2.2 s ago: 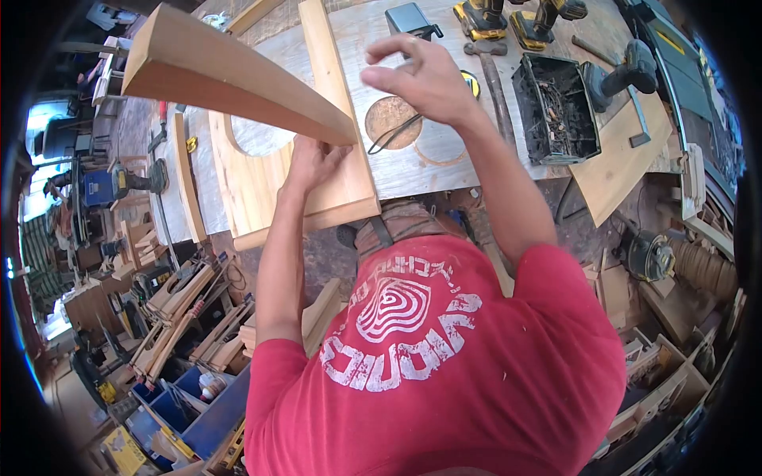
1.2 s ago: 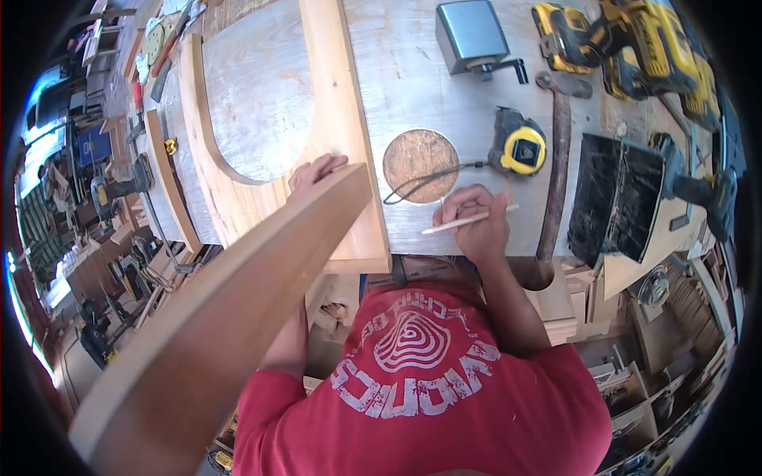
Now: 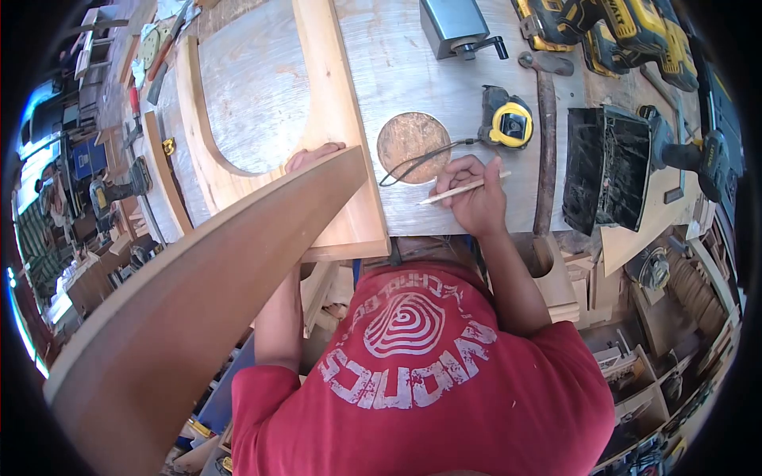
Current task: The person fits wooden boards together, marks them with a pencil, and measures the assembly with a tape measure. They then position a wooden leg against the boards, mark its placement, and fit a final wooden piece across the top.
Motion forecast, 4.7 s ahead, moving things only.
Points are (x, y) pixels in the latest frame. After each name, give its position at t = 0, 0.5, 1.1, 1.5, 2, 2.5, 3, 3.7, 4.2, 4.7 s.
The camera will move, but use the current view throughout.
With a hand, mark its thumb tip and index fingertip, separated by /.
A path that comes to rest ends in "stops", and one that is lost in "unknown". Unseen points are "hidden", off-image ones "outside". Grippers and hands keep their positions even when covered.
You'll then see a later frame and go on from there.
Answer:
curved wooden leg: (208, 280) (183, 217) (181, 159) (264, 95) (222, 345) (227, 325) (222, 336) (217, 348) (224, 335) (311, 73)
pencil: (464, 188) (463, 187) (467, 187) (465, 187) (419, 278) (326, 258) (329, 237) (322, 216) (369, 344) (457, 329)
left hand: (347, 175)/(343, 151) (356, 187)/(348, 168) (354, 187)/(340, 166) (321, 203)/(286, 144) unknown
right hand: (501, 158)/(451, 171) (502, 158)/(453, 170) (503, 160)/(453, 168) (511, 169)/(459, 171) (435, 276)/(416, 263) (318, 256)/(323, 245) (321, 232)/(329, 220) (315, 218)/(326, 204) (375, 351)/(380, 338) (437, 315)/(435, 291)

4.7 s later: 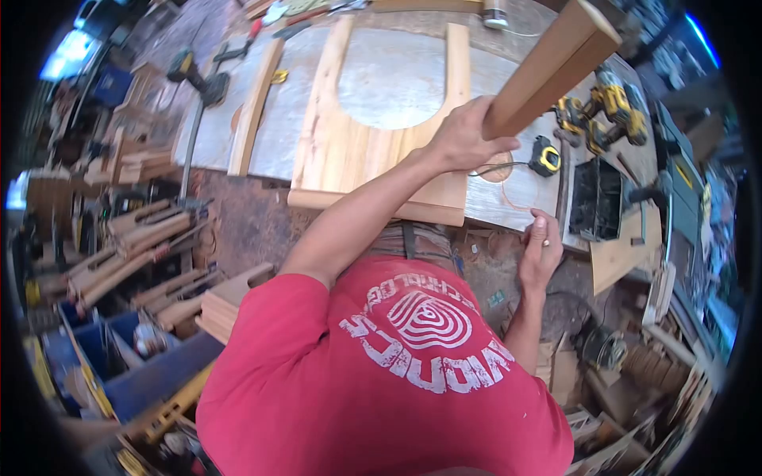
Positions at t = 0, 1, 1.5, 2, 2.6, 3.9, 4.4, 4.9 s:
curved wooden leg: (548, 69) (289, 251) (254, 171) (280, 119) (272, 131) stops
wooden panel with U-shaped cutout: (375, 155) (375, 155) (375, 155) (375, 155) (375, 155) (259, 174) (272, 171) (198, 446)
pencil: (545, 238) (524, 171) (449, 176) (364, 126) (422, 178) (495, 181) (490, 181) (483, 176)
left hand: (511, 145)/(496, 101) (309, 264)/(295, 265) (265, 192)/(249, 185) (285, 138)/(271, 126) (347, 210)/(359, 177) (264, 235)/(238, 222) (286, 231)/(242, 225) outside
right hand: (539, 216)/(529, 214) (521, 157)/(508, 162) (426, 173)/(432, 171) (342, 125)/(348, 125) (424, 167)/(417, 171) (486, 166)/(475, 175) (479, 166)/(468, 177) (473, 164)/(464, 174)

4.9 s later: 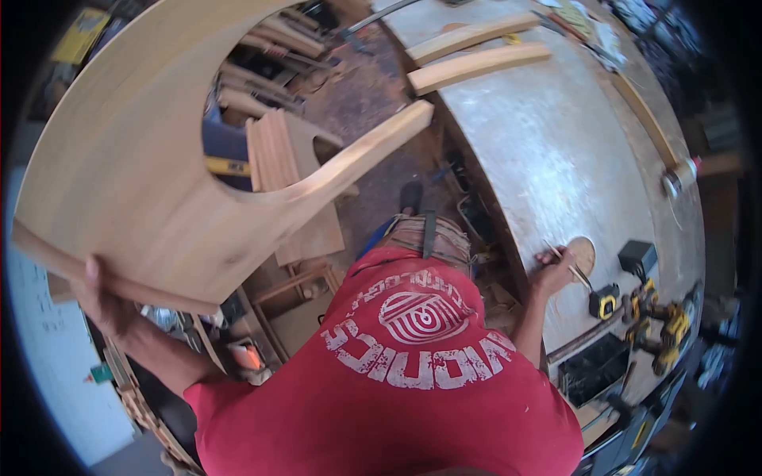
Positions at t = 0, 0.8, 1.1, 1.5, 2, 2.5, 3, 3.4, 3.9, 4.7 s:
wooden panel with U-shaped cutout: (149, 208) (278, 184) (299, 162) (318, 151) (333, 183) (344, 159) (338, 140) (324, 156) (324, 160) (319, 162)
pencil: (568, 265) (568, 233) (545, 263) (539, 270) (520, 302) (505, 309) (494, 314) (486, 336) (488, 313) hidden
left hand: (88, 263)/(86, 241) (248, 159)/(244, 160) (283, 145)/(279, 145) (311, 140)/(308, 137) (359, 179)/(368, 161) (353, 164)/(369, 153) (336, 149)/(339, 147) (324, 169)/(326, 166) (323, 176)/(323, 175) (333, 202)/(339, 190)
right hand: (571, 250)/(559, 249) (574, 215)/(560, 223) (551, 243)/(536, 251) (542, 248)/(528, 256) (524, 282)/(510, 292) (506, 289)/(492, 299) (493, 295)/(481, 308) (483, 318)/(469, 333) (486, 296)/(475, 309) (452, 339)/(451, 344)

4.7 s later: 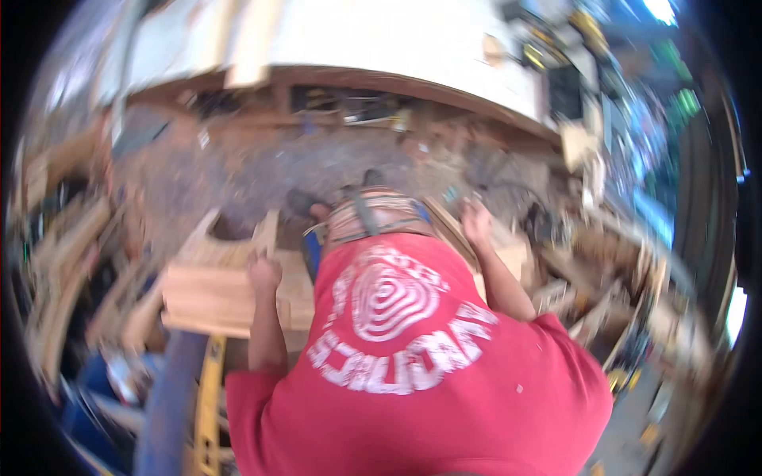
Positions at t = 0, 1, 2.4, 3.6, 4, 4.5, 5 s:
wooden panel with U-shaped cutout: hidden (485, 245) (487, 248) (484, 168) outside outside (437, 91)
pencil: hidden (483, 254) (520, 276) (546, 276) (613, 235) hidden (481, 216)
left hand: (276, 261)/(264, 249) (318, 302)/(302, 289) (375, 196)/(359, 200) (367, 134)/(369, 117) outside outside/(340, 1) (345, 65)/(367, 68)
right hand: (465, 205)/(467, 206) (476, 252)/(475, 263) (509, 276)/(495, 268) (533, 273)/(519, 239) unknown

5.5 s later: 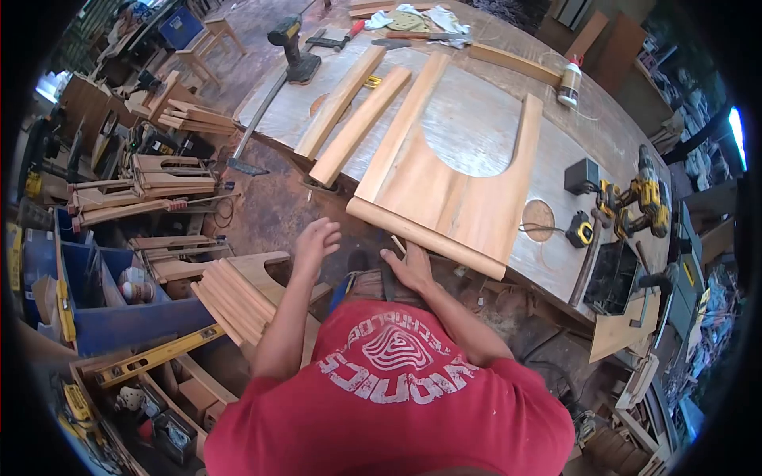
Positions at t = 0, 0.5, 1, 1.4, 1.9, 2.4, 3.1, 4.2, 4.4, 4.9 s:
curved wooden leg: (338, 100) (345, 85) (353, 91) (348, 124) stops
wooden panel with U-shaped cutout: (446, 202) (434, 191) (433, 190) (432, 192) (437, 197) stops
pencil: (399, 245) (375, 231) (393, 235) (449, 257) (529, 238) (584, 224) (461, 344) (556, 92) (549, 97) (546, 87)
yellow and black tape measure: (580, 231) (580, 231) (580, 231) (580, 231) (580, 231) (573, 226) (438, 387) (463, 309) (468, 309) (468, 300)
left hand: (328, 223)/(331, 222) (329, 126)/(318, 110) (335, 133)/(323, 116) (319, 131)/(309, 109) (350, 197)/(341, 171) (520, 278)/(506, 239) (430, 380)/(435, 350) (472, 280)/(468, 287) (477, 280)/(472, 287) (478, 268)/(473, 275)
right hand: (384, 253)/(400, 233) (363, 236)/(375, 226) (381, 237)/(394, 235) (440, 253)/(451, 251) (568, 237)/(589, 224) (566, 240)/(575, 218) (455, 388)/(448, 359) (542, 105)/(547, 107) (538, 109)/(545, 112) (535, 97)/(542, 99)

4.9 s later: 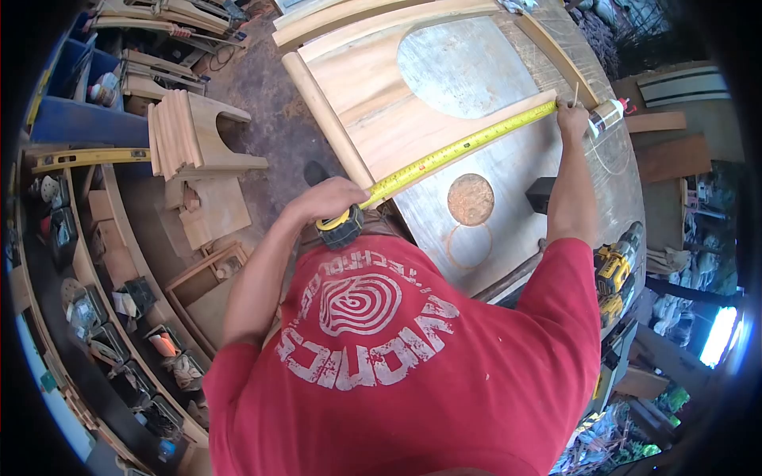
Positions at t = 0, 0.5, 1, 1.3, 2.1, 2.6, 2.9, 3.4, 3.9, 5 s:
pencil: (575, 95) (582, 92) (570, 91) (570, 92) (440, 133) (442, 135) (441, 135) (440, 136) (441, 135) (425, 119)
yellow and black tape measure: (339, 225) (341, 231) (332, 231) (331, 232) (326, 226) (326, 222) (325, 222) (325, 222) (325, 222) (259, 98)
left hand: (366, 196)/(361, 204) (367, 193)/(355, 202) (358, 194)/(351, 203) (358, 196)/(358, 205) (358, 197)/(365, 209) (359, 195)/(364, 209) (362, 194)/(365, 206) (363, 194)/(365, 207) (362, 194)/(365, 207) (291, 69)/(291, 84)
right hand: (557, 95)/(564, 105) (566, 92)/(574, 103) (557, 94)/(567, 105) (559, 93)/(569, 104) (421, 157)/(427, 151) (421, 154)/(430, 153) (421, 154)/(429, 153) (420, 155)/(428, 154) (420, 155)/(428, 154) (394, 115)/(404, 119)

